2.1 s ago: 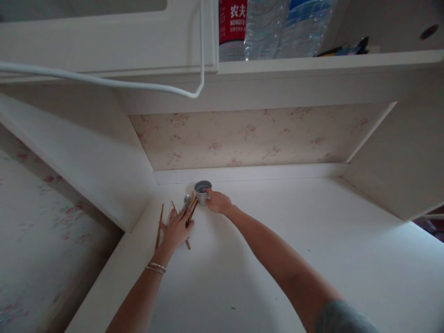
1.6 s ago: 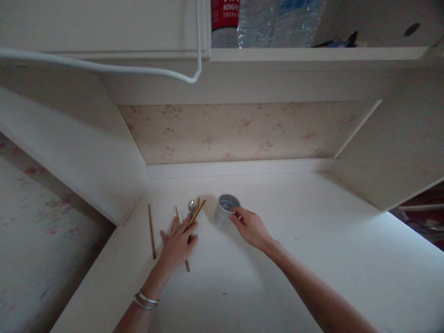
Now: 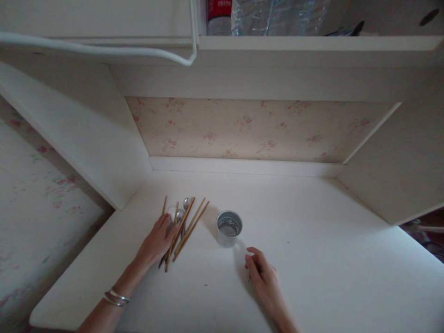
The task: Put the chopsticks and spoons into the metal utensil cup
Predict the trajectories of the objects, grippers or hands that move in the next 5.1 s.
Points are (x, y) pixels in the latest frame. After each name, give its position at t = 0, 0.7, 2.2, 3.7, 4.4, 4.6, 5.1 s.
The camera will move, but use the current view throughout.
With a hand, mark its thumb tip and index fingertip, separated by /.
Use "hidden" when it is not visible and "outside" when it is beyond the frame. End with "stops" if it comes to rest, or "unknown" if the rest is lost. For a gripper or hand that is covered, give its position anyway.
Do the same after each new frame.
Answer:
wooden chopstick: (162, 218) (162, 230) stops
wooden chopstick: (175, 218) (182, 216) (176, 212) (177, 211) (173, 236) stops
long metal spoon: (176, 224) hidden hidden hidden (173, 234) stops
left hand: (175, 227)/(172, 217) (199, 236)/(202, 225) (191, 232)/(198, 227) (192, 230)/(194, 225) (216, 271)/(221, 276) (215, 274)/(220, 279) (210, 276)/(212, 286)
right hand: (248, 257)/(245, 251) (246, 258)/(242, 256) (242, 256)/(239, 257) (242, 258)/(238, 260) (242, 264)/(238, 264) (234, 263)/(230, 266) (197, 235)/(196, 229)

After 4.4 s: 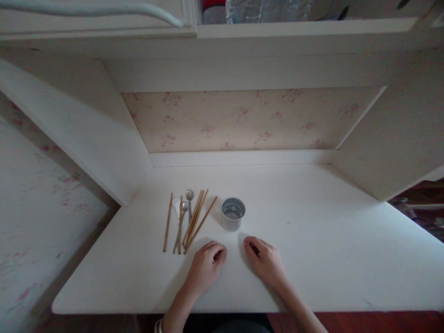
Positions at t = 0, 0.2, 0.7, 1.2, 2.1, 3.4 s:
wooden chopstick: (201, 224) (201, 224) (201, 223) (203, 228) (263, 170) (232, 191)
left hand: (224, 251)/(228, 255) (223, 253)/(228, 258) (218, 257)/(221, 265) (218, 263)/(225, 265) (223, 257)/(229, 261) (224, 256)/(228, 260)
right hand: (247, 243)/(243, 244) (240, 242)/(236, 246) (203, 222)/(201, 216) (204, 222)/(203, 219) (256, 177)/(263, 167) (233, 193)/(230, 199)

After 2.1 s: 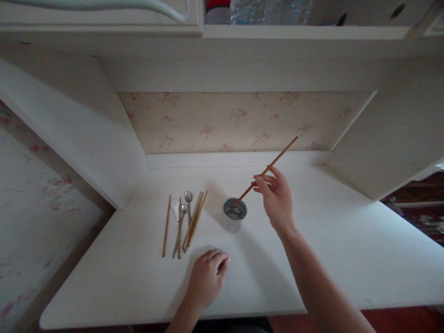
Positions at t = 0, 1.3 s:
wooden chopstick: (266, 171) (233, 192)
right hand: (260, 177)/(265, 168) (235, 195)/(231, 200)

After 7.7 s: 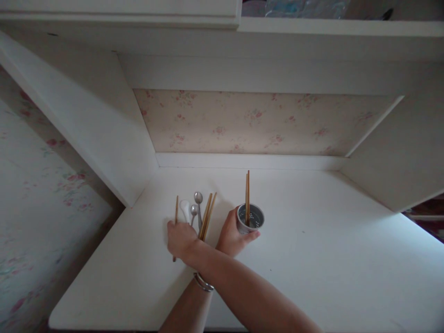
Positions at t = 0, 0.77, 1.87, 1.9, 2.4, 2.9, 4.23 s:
wooden chopstick: (176, 228) (263, 173) (254, 199) (254, 199) hidden hidden hidden
wooden chopstick: (209, 219) (209, 219) (209, 219) (209, 219) (209, 219) (212, 218) (236, 184)
right hand: (173, 239)/(170, 230) (252, 186)/(244, 186) (254, 204)/(249, 206) (254, 204)/(249, 206) (252, 233)/(260, 204) (251, 234)/(254, 211) (253, 237)/(255, 211)

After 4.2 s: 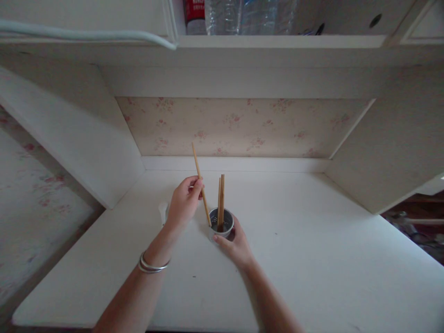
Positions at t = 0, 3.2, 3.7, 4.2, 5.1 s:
wooden chopstick: hidden (175, 217) (238, 186) (234, 196) hidden
left hand: (203, 180)/(203, 180) (231, 240)/(224, 213) stops
right hand: (215, 237)/(223, 212) (173, 215)/(179, 215) (238, 190)/(235, 189) (234, 201)/(231, 201) (231, 225)/(232, 207)

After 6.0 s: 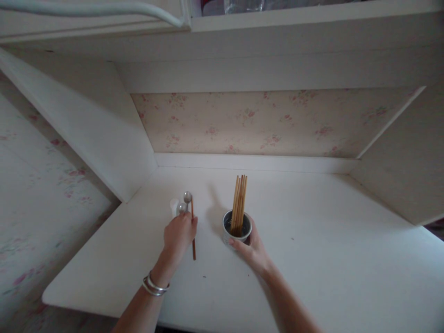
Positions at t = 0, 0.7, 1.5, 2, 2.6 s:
wooden chopstick: (193, 228) (199, 224) (225, 190) (232, 201) (232, 202)
left hand: (197, 217)/(193, 223) (200, 214)/(198, 220) (227, 191)/(227, 192) (232, 208)/(233, 208) (231, 210)/(233, 212)

